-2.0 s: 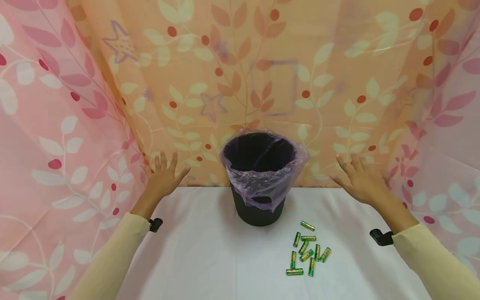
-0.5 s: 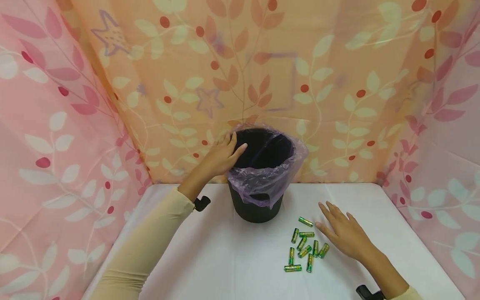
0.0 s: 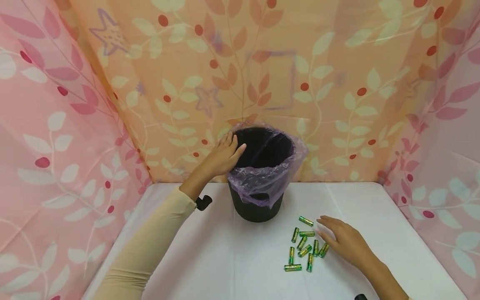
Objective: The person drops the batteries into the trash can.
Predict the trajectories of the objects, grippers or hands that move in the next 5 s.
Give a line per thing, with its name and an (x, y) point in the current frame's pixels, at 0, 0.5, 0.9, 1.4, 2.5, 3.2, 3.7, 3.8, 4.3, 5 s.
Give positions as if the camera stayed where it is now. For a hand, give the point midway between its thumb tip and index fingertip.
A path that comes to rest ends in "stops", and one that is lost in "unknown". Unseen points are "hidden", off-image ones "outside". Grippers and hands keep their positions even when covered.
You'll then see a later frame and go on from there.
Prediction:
right hand: (318, 228) (321, 238) (322, 241) (323, 245) (327, 254) (332, 259) stops

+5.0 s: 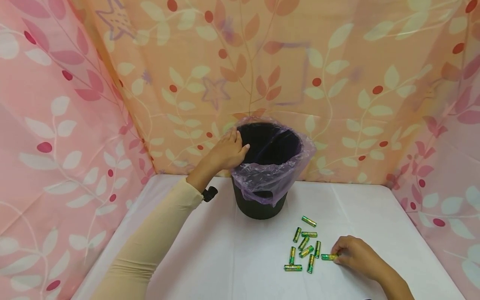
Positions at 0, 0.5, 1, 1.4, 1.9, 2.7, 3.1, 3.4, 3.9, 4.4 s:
green and gold battery: (330, 257) (331, 255) (336, 243) (337, 225) (335, 212) (325, 189) (312, 174) (305, 165) (290, 151) (281, 145)
right hand: (333, 262) (336, 260) (339, 247) (342, 229) (341, 214) (333, 189) (320, 171) (310, 159) (292, 143) (282, 139)

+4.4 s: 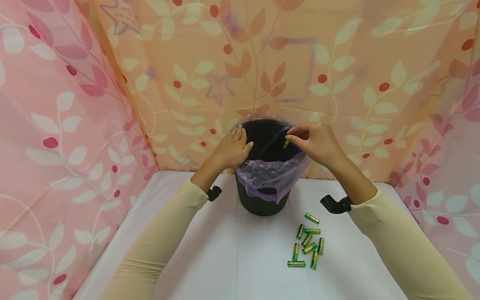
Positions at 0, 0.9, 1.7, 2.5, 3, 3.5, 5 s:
right hand: (287, 136) (284, 152) (290, 192) (288, 228) (287, 240) (286, 246) (287, 253)

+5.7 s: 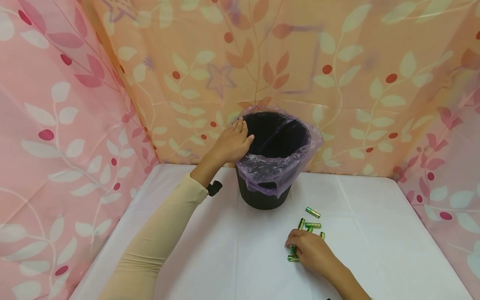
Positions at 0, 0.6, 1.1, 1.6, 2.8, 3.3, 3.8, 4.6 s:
green and gold battery: (293, 248) (291, 248) (289, 245) (289, 242) (294, 232) (297, 227) (304, 217) (300, 176)
right hand: (292, 250) (290, 250) (289, 248) (287, 244) (296, 234) (301, 228) (309, 216) (306, 172)

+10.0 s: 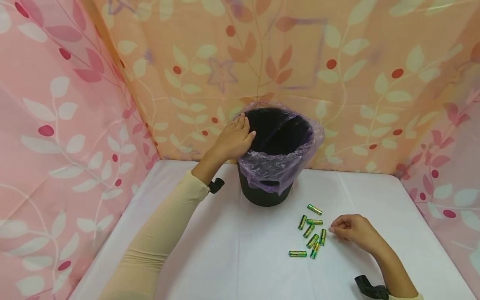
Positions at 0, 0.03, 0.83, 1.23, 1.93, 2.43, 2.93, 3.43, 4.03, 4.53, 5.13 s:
green and gold battery: (323, 237) (323, 237) (323, 237) (323, 237) (327, 238) (329, 236) (331, 229) (327, 223) (327, 217) (328, 207) (325, 189)
right hand: (330, 232) (330, 232) (326, 238) (325, 239) (327, 240) (330, 238) (329, 232) (328, 229) (328, 222) (330, 211) (328, 194)

